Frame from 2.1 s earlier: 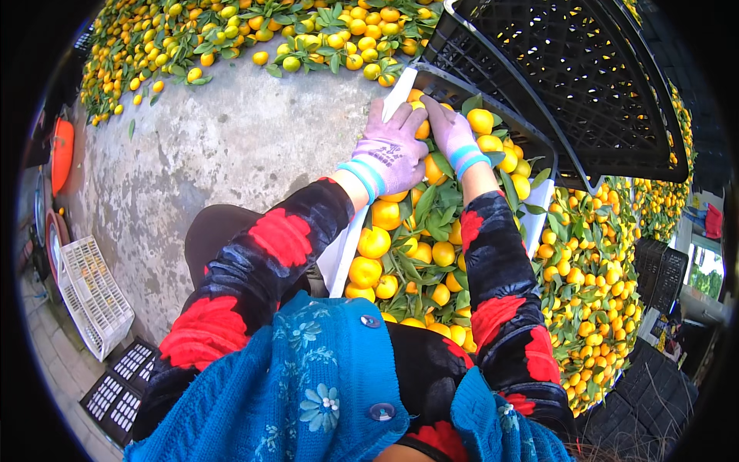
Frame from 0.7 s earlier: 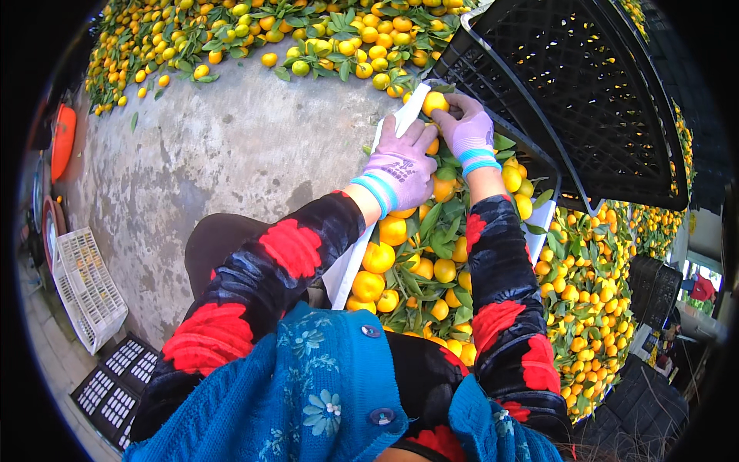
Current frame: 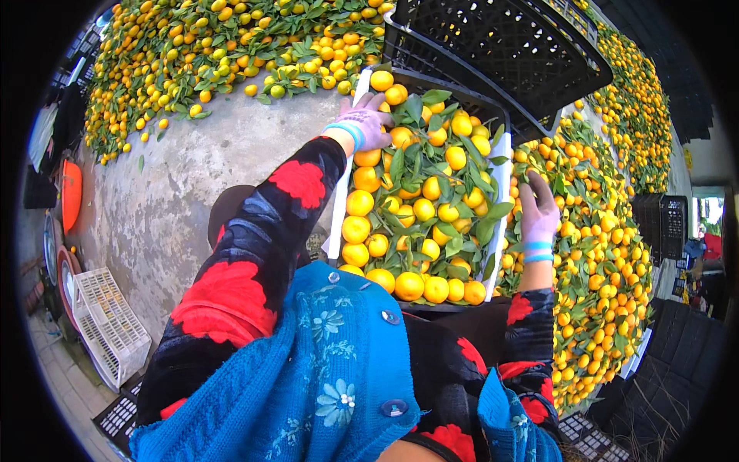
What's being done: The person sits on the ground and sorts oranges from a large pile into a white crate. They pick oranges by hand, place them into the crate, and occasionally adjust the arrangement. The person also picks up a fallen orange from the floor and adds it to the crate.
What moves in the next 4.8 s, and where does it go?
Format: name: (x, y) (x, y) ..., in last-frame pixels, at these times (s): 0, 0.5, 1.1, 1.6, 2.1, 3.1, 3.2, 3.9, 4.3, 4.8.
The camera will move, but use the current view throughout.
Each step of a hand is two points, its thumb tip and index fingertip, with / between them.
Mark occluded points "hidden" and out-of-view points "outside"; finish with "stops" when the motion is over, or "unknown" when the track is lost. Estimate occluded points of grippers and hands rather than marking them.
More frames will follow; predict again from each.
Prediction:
orange: hidden hidden hidden (543, 304) (559, 270) (378, 244) (378, 244) (358, 229) (347, 232) (358, 237)
orange: hidden hidden hidden hidden hidden hidden hidden hidden (545, 321) (567, 293)
left hand: (387, 140)/(387, 126) (378, 225)/(384, 196) (377, 278)/(391, 252) (380, 285)/(395, 255) (393, 288)/(408, 259) (371, 238)/(387, 218) (371, 239)/(388, 220) (349, 225)/(364, 212) (337, 230)/(353, 217) (351, 234)/(364, 222)
right hand: (522, 187)/(528, 175) (528, 322)/(531, 319) (521, 324)/(524, 321) (535, 301)/(548, 302) (565, 280)/(562, 258) (387, 234)/(389, 233) (387, 240)/(390, 236) (545, 275)/(552, 260) (544, 318)/(552, 323) (571, 300)/(574, 286)

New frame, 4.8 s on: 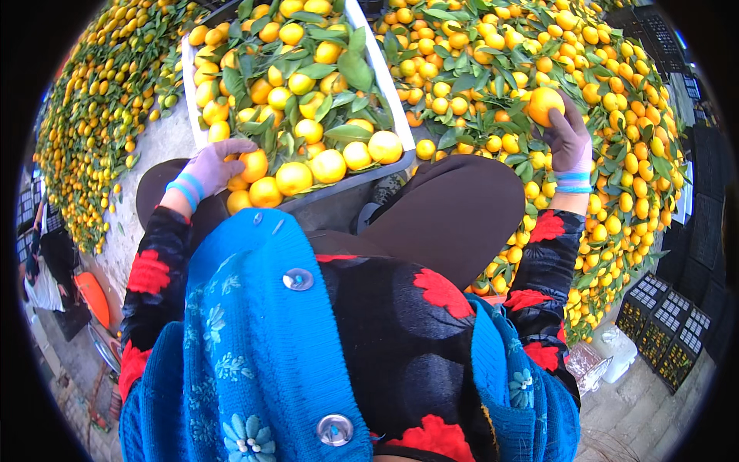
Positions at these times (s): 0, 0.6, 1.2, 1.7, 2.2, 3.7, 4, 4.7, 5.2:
orange: (545, 106) (283, 144) (295, 141) (291, 146) (296, 142) hidden hidden hidden hidden
orange: hidden hidden hidden (312, 117) (340, 107) (307, 143) stops
left hand: (241, 167)/(252, 148) (261, 159)/(267, 141) (293, 153)/(294, 123) (286, 164)/(294, 125) (293, 150)/(301, 120) (313, 176)/(300, 123) (311, 171)/(299, 127) (317, 176)/(299, 130) (323, 185)/(297, 137)
right hand: (553, 112)/(552, 95) (279, 156)/(282, 123) (310, 123)/(320, 95) (312, 129)/(296, 109) (326, 86)/(339, 96) (305, 114)/(313, 113) (297, 122)/(303, 117) (523, 73)/(522, 54) (433, 163)/(432, 147)

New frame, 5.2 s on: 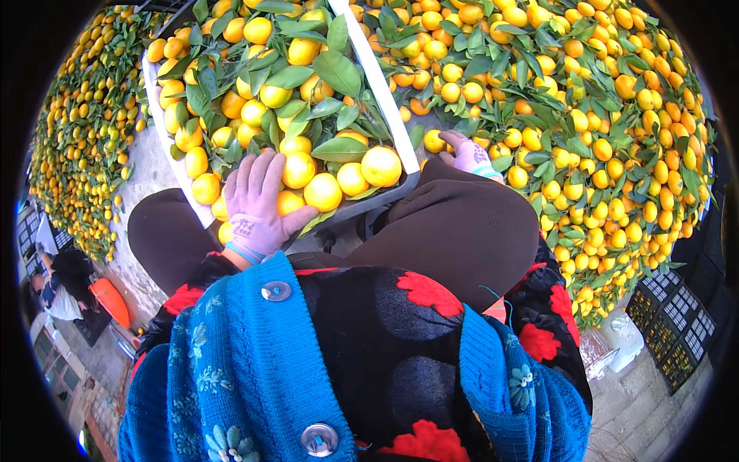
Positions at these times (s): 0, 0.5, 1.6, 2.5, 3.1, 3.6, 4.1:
orange: (435, 141) (472, 104) (332, 152) (328, 158) stops
orange: hidden hidden hidden (541, 87) (362, 130) stops
left hand: (317, 207)/(281, 156) (318, 206)/(286, 155) (319, 149)/(318, 117) (314, 168)/(319, 140) (331, 147)/(337, 118) (331, 147)/(339, 121) (323, 152)/(327, 135)
right hand: (444, 155)/(443, 135) (459, 117)/(472, 97) (335, 160)/(338, 120) (533, 89)/(551, 82) (377, 138)/(380, 94) (367, 124)/(369, 96) (512, 30)/(514, 23)

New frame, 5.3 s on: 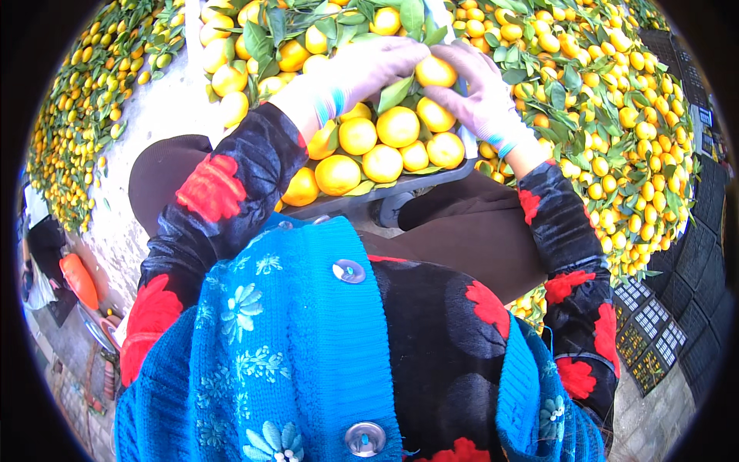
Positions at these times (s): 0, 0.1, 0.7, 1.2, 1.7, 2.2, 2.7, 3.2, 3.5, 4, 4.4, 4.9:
orange: hidden hidden (509, 37) outside (420, 45) (428, 53) (425, 51) stops
leafy pair of oranges: hidden hidden hidden hidden hidden (506, 19) outside (405, 10) (410, 15) (410, 7) stops
orange: hidden hidden hidden hidden hidden hidden hidden hidden hidden hidden (472, 40) outside
left hand: (424, 65)/(422, 61) (433, 81)/(427, 65) (426, 107)/(411, 81) (431, 79)/(407, 52) (426, 51)/(406, 38) (429, 71)/(398, 58) (433, 59)/(407, 48) (408, 39)/(389, 26) (404, 11)/outside (419, 32)/outside (428, 35)/outside outside
right hand: (431, 85)/(439, 51) (432, 93)/(434, 59) (498, 40)/(521, 33) (448, 10)/outside (426, 57)/(412, 33) (495, 24)/(506, 15) outside (419, 31)/(425, 11) (410, 21)/(417, 10) (489, 27)/(497, 28) (460, 39)/(478, 33) outside

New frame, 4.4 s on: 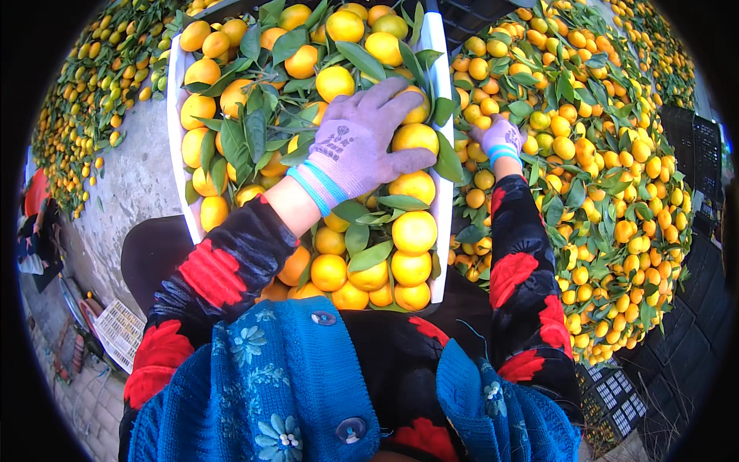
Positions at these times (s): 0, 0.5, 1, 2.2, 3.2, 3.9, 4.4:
orange: (484, 124) (389, 57) (402, 72) (400, 30) stops
orange: hidden hidden (478, 112) (383, 11) outside outside outside
left hand: (427, 159)/(415, 97) (395, 91)/(377, 57) (390, 77)/(372, 59) (408, 79)/(392, 63) outside (410, 1)/outside (401, 24)/outside
right hand: (470, 124)/(492, 116) (415, 76)/(412, 54) (479, 104)/(480, 99) (417, 14)/(413, 2) (405, 12)/(408, 2) (419, 18)/(448, 2) (430, 37)/(434, 32)

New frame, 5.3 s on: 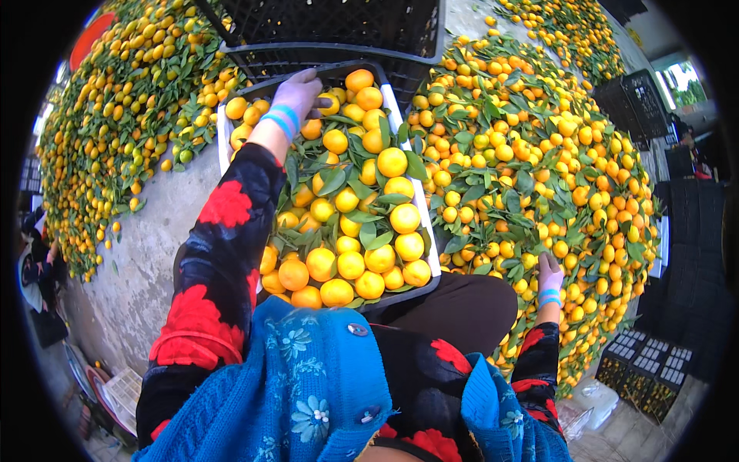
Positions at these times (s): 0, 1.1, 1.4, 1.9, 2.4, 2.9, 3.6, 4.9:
yellowish orange: hidden (567, 279) (567, 223) (324, 95) (279, 85) (300, 119) (295, 220) (271, 219)
left hand: (322, 80)/(313, 72) (313, 194)/(312, 178) (269, 188)/(270, 173) (218, 146)/(213, 133) (242, 114)/(235, 95) (241, 128)/(240, 112) (264, 229)/(267, 211) (262, 229)/(263, 202)
right hand: (538, 255)/(539, 255) (565, 273)/(569, 283) (574, 231)/(574, 217) (319, 107)/(332, 77) (274, 98)/(286, 73) (293, 136)/(309, 105) (301, 237)/(294, 209) (528, 272)/(529, 267)

